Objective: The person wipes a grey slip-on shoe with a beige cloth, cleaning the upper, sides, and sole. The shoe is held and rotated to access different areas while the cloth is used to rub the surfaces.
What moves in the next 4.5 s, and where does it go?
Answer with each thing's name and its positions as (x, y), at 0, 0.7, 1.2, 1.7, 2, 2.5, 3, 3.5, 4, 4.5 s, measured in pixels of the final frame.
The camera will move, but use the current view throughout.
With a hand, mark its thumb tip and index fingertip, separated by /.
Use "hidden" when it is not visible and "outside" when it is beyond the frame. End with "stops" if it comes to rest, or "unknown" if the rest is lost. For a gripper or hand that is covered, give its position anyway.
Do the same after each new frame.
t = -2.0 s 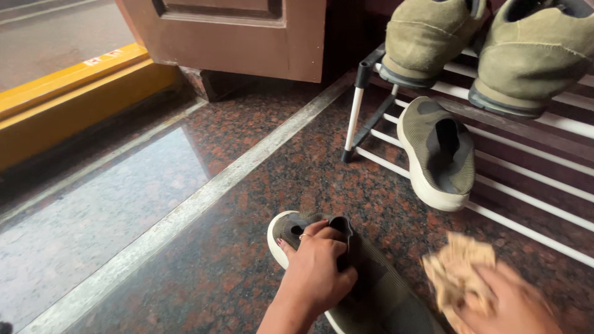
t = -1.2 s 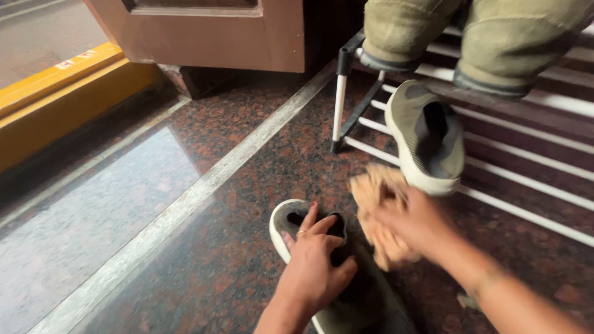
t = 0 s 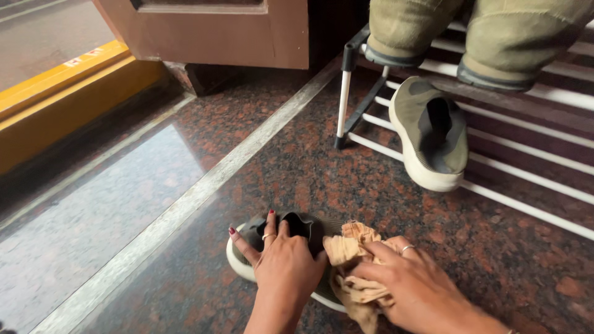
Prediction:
olive-grey slip-on shoe with white sole: (314, 255) (332, 255) (362, 252) (349, 243) (337, 219) (455, 178) outside outside outside outside
beige cloth: (357, 269) (354, 274) (410, 262) (406, 258) (433, 227) hidden hidden hidden hidden hidden
left hand: (324, 254)/(301, 244) (313, 267)/(307, 268) (325, 252)/(313, 224) (319, 261)/(318, 243) (314, 248)/(306, 226) (410, 217)/(393, 185) outside outside outside outside
right hand: (385, 299)/(355, 273) (377, 305)/(353, 284) (407, 298)/(409, 250) (391, 305)/(404, 246) (405, 273)/(429, 221) (467, 237)/(529, 170) outside outside outside outside

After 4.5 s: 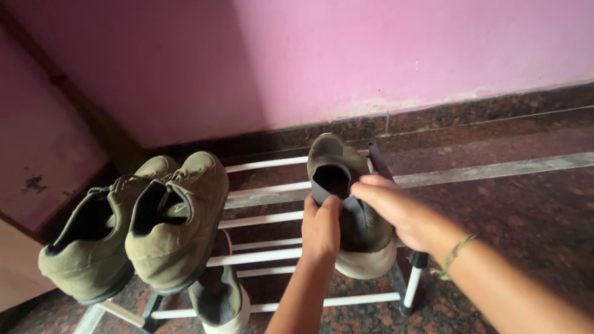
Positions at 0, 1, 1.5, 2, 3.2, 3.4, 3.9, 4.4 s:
olive-grey slip-on shoe with white sole: (347, 199) (365, 205) (369, 202) (368, 199) (359, 194) (362, 199) (372, 176) (372, 176)
left hand: (336, 196)/(331, 190) (324, 187)/(318, 157) (377, 218)/(367, 204) (395, 259)/(336, 185) (413, 245)/(324, 207) (380, 243)/(301, 210) (214, 288)/(164, 252) outside
right hand: (351, 189)/(345, 194) (371, 163)/(362, 149) (369, 164)/(358, 154) (364, 219)/(371, 204) (340, 204)/(350, 201) (332, 198)/(335, 176) (250, 264)/(246, 247) outside

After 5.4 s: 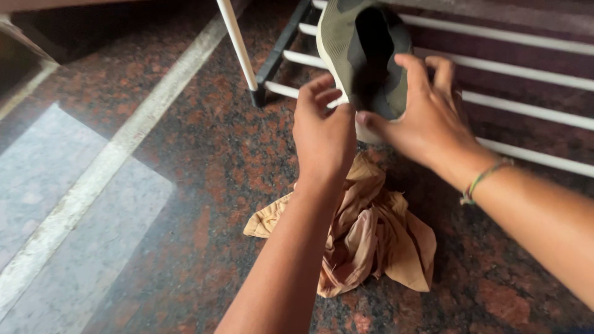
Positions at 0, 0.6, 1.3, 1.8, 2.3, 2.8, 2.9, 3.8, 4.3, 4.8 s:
olive-grey slip-on shoe with white sole: (367, 60) (376, 70) (297, 109) (224, 196) (196, 191) (185, 203) (184, 206) (194, 193) (198, 201) (196, 198)
beige cloth: (362, 230) (362, 230) (362, 230) (362, 230) (362, 230) (340, 223) (339, 227) (217, 214) (320, 221) (235, 212)
left hand: (345, 104)/(327, 78) (367, 97)/(338, 78) (269, 157)/(219, 116) (198, 275)/(123, 178) (209, 248)/(137, 188) (239, 249)/(214, 191) (245, 256)/(200, 189) (221, 228)/(225, 219) (215, 214)/(210, 202) (228, 232)/(221, 212)
right hand: (359, 123)/(404, 55) (363, 119)/(389, 69) (279, 191)/(306, 115) (208, 312)/(236, 213) (245, 256)/(225, 196) (306, 267)/(306, 210) (308, 270)/(305, 224) (232, 246)/(212, 210) (347, 263)/(309, 226) (216, 248)/(226, 184)

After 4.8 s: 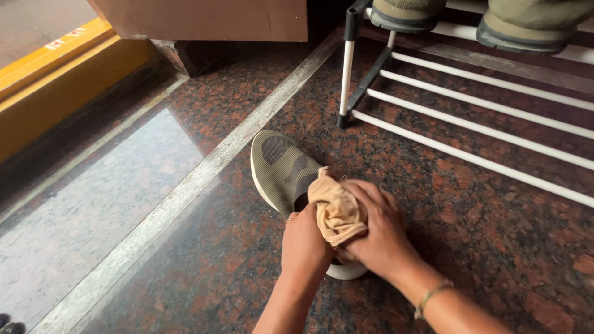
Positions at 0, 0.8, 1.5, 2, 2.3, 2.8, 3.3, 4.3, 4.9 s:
olive-grey slip-on shoe with white sole: (302, 197) (319, 202) (315, 195) (317, 189) (315, 193) (324, 196) (317, 194) (314, 193) (318, 196)
beige cloth: (336, 212) (376, 252) (367, 235) (384, 260) (357, 206) (373, 285) (368, 240) (370, 241) (391, 243)
left hand: (329, 226)/(323, 210) (338, 206)/(341, 199) (352, 220)/(339, 211) (348, 212)/(340, 212) (332, 227)/(328, 224) (341, 218)/(341, 214) (337, 222)/(336, 222) stops
right hand: (324, 234)/(336, 188) (367, 278)/(372, 235) (378, 249)/(364, 217) (378, 275)/(380, 242) (353, 229)/(365, 192) (406, 300)/(384, 274) (355, 286)/(355, 228) (342, 284)/(355, 228) (368, 234)/(371, 214)

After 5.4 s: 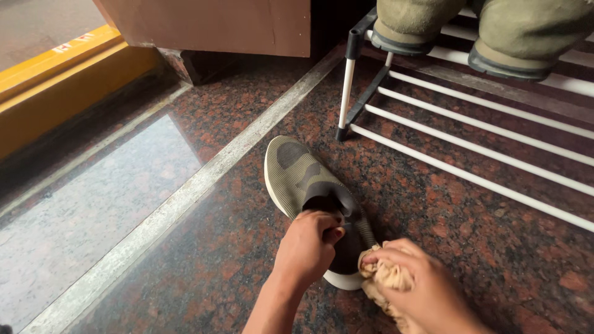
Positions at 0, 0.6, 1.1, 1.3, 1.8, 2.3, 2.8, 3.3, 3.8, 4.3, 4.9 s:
olive-grey slip-on shoe with white sole: (319, 206) (321, 202) (321, 205) (320, 202) (301, 205) (288, 206) (291, 217) (306, 225) (322, 240) (335, 237) (339, 237)
beige cloth: (386, 280) (372, 277) (364, 224) (336, 229) (303, 268) (278, 272) (303, 243) (317, 254) (353, 209) (333, 269) (347, 263)
left hand: (342, 229)/(341, 222) (363, 240)/(335, 225) (330, 219)/(322, 227) (307, 207)/(306, 215) (292, 210)/(299, 223) (278, 211)/(277, 229) (282, 217)/(285, 235) (291, 214)/(295, 238) (314, 224)/(304, 244) (317, 224)/(306, 251) (323, 238)/(314, 246)
right hand: (368, 283)/(362, 257) (369, 300)/(364, 269) (350, 219)/(347, 196) (321, 254)/(312, 223) (288, 305)/(286, 273) (260, 310)/(259, 278) (294, 258)/(287, 230) (300, 270)/(303, 237) (336, 228)/(333, 200) (332, 286)/(326, 260) (333, 286)/(328, 253)

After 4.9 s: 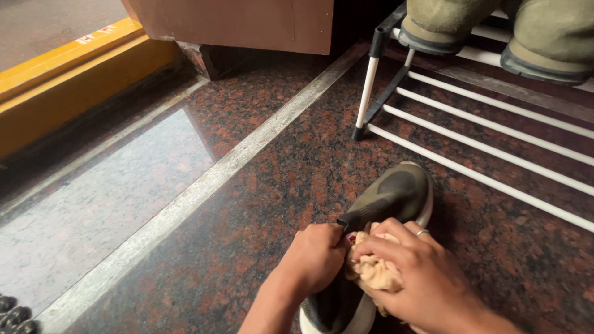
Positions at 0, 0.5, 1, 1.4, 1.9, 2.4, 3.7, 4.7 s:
olive-grey slip-on shoe with white sole: (366, 239) (347, 237) (338, 233) (341, 229) (345, 232) (352, 229) (359, 249) (372, 255)
beige cloth: (376, 266) (397, 257) (399, 267) (386, 242) (388, 215) (387, 260) (411, 300) (376, 239)
left hand: (349, 239)/(338, 247) (337, 233)/(323, 233) (353, 241)/(332, 245) (353, 244)/(335, 250) (353, 241)/(338, 241) (358, 243)/(341, 248) (347, 234)/(342, 229) (345, 236)/(345, 228)
right hand: (361, 289)/(356, 255) (381, 257)/(379, 238) (390, 268)/(387, 245) (371, 243)/(376, 220) (379, 209)/(380, 190) (373, 255)/(373, 232) (394, 305)/(386, 277) (365, 244)/(361, 216)

